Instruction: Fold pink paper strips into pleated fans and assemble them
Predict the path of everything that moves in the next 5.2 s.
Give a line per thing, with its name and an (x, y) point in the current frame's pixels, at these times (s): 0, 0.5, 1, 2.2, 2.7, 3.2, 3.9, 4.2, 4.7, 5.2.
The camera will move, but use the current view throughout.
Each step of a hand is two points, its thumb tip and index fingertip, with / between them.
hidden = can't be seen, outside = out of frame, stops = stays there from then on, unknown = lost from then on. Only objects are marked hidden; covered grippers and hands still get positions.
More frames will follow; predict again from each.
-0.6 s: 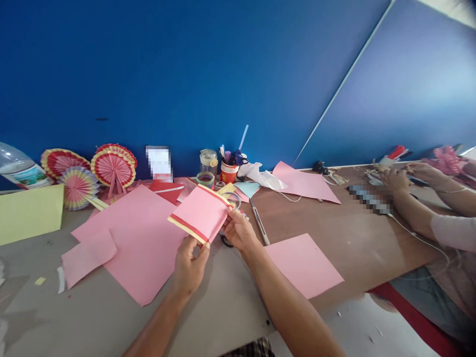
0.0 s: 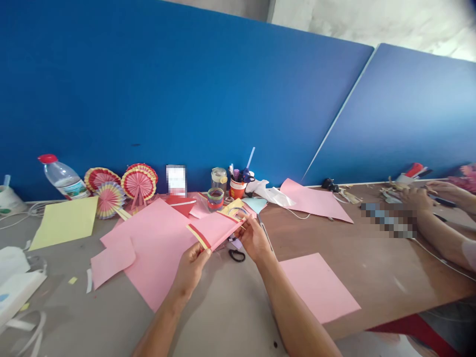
pink paper stack with red and yellow borders: (216, 228) (226, 237) (198, 211) (206, 279) (213, 283) (211, 292) stops
left hand: (210, 249)/(210, 255) (203, 246)/(202, 256) (203, 242)/(203, 246) (203, 310)/(207, 297) (193, 314)/(202, 310) (192, 327)/(197, 330) (188, 340)/(195, 326) (186, 325)/(191, 331) (185, 326)/(188, 336) (181, 326)/(186, 339)
right hand: (249, 214)/(241, 214) (252, 234)/(249, 209) (262, 215)/(247, 211) (235, 288)/(232, 293) (239, 297)/(239, 306) (244, 312)/(243, 321) (241, 308)/(241, 322) (241, 308)/(241, 321) (240, 308)/(241, 321) (240, 309)/(239, 311)

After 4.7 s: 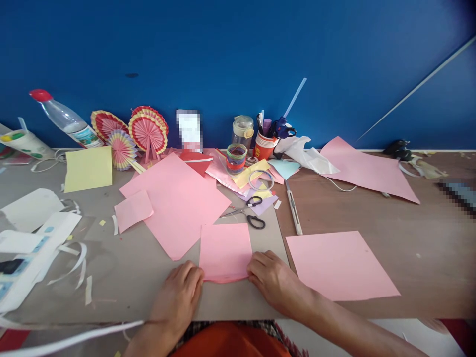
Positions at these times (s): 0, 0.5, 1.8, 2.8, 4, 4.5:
right hand: (254, 271)/(254, 281) (253, 272)/(253, 273) (252, 270)/(256, 273) (257, 267)/(254, 267) stops

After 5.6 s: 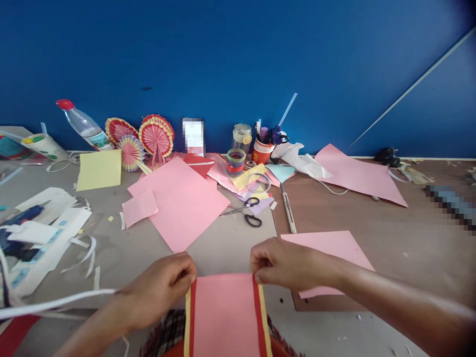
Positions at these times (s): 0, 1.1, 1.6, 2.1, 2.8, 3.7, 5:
pink paper stack with red and yellow borders: (226, 315) (227, 296) (228, 295) (229, 292) (227, 293) (228, 296) (226, 306)
left hand: (192, 275)/(186, 288) (201, 263)/(201, 276) (203, 261)/(202, 272) (202, 259)/(202, 269) (197, 267)/(202, 274) (199, 270)/(202, 280) (198, 271)/(205, 276)
right hand: (262, 278)/(263, 281) (267, 237)/(262, 240) (251, 252)/(246, 253) (251, 256)/(250, 259) (255, 268)/(251, 272) (255, 266)/(258, 275) (258, 279)/(249, 277)

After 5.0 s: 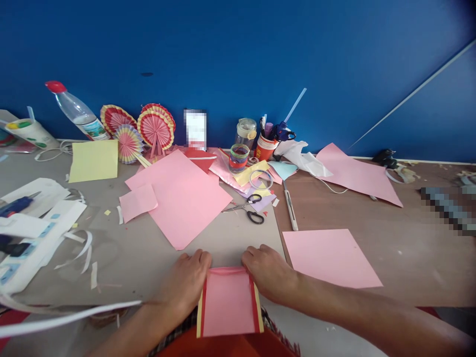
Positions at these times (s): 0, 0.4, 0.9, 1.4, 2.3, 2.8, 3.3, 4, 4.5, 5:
pink paper stack with red and yellow borders: (228, 301) (230, 226) (229, 243) (229, 243) (229, 242) (229, 242) (230, 242) (231, 240) (237, 276) (237, 281)
left hand: (200, 268)/(206, 273) (203, 218)/(209, 221) (207, 262)/(209, 270) (208, 263)/(211, 271) (198, 269)/(211, 268) (200, 268)/(209, 270) (200, 268)/(206, 273) (204, 254)/(208, 260) (208, 249)/(209, 257) (206, 262)/(211, 266)
right hand: (261, 275)/(251, 273) (259, 214)/(254, 219) (262, 264)/(256, 270) (256, 259)/(253, 265) (254, 257)/(255, 255) (258, 254)/(255, 263) (264, 259)/(260, 265) (259, 252)/(259, 257) (260, 249)/(259, 252) (260, 257)/(258, 264)

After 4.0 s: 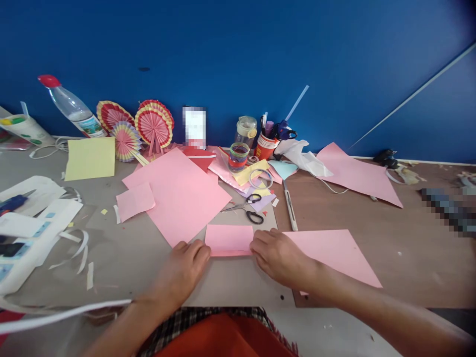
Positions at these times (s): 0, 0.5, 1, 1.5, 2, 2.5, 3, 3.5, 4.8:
pink paper stack with red and yellow borders: (230, 240) (235, 277) (236, 282) (237, 285) (239, 287) (238, 288) (236, 289) (235, 235) (228, 242)
left hand: (202, 255)/(206, 260) (207, 250)/(207, 257) (205, 262)/(209, 266) (202, 284)/(212, 268) (209, 266)/(210, 274) (208, 264)/(213, 262) (207, 264)/(211, 271) (208, 228)/(213, 233) (197, 263)/(209, 265)
right hand: (258, 253)/(258, 257) (259, 249)/(258, 253) (259, 258)/(257, 265) (273, 276)/(257, 268) (264, 259)/(258, 264) (260, 256)/(249, 246) (261, 261)/(259, 264) (266, 220)/(259, 225) (258, 254)/(258, 260)

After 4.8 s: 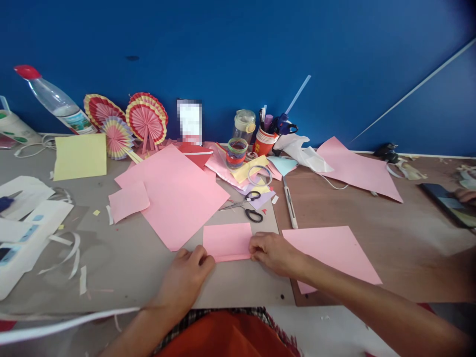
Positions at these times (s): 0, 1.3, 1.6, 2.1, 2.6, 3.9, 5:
pink paper stack with red and yellow borders: (227, 242) (232, 253) (235, 272) (236, 281) (238, 283) (238, 281) (238, 285)
left hand: (195, 265)/(207, 266) (199, 257)/(202, 266) (205, 251)/(205, 261) (204, 265)/(213, 265) (204, 270)/(211, 271) (208, 271)/(212, 276) (212, 260)/(213, 268)
right hand: (258, 254)/(257, 260) (267, 249)/(266, 260) (270, 251)/(269, 257) (262, 258)/(262, 265) (264, 264)/(261, 267) (261, 258)/(259, 263) (269, 263)/(264, 268)

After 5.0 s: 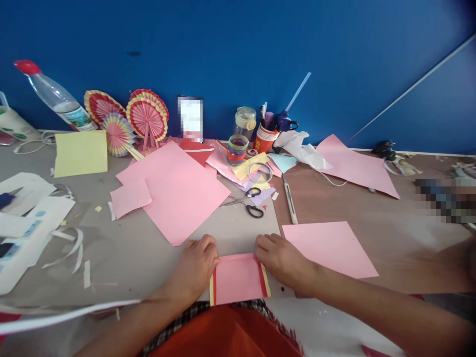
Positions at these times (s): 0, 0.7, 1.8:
pink paper stack with red and yellow borders: (238, 279) (235, 265) (226, 227)
left hand: (213, 254)/(214, 262) (206, 249)/(212, 256) (206, 240)/(208, 245)
right hand: (268, 257)/(263, 262) (258, 243)/(256, 246) (253, 235)/(252, 242)

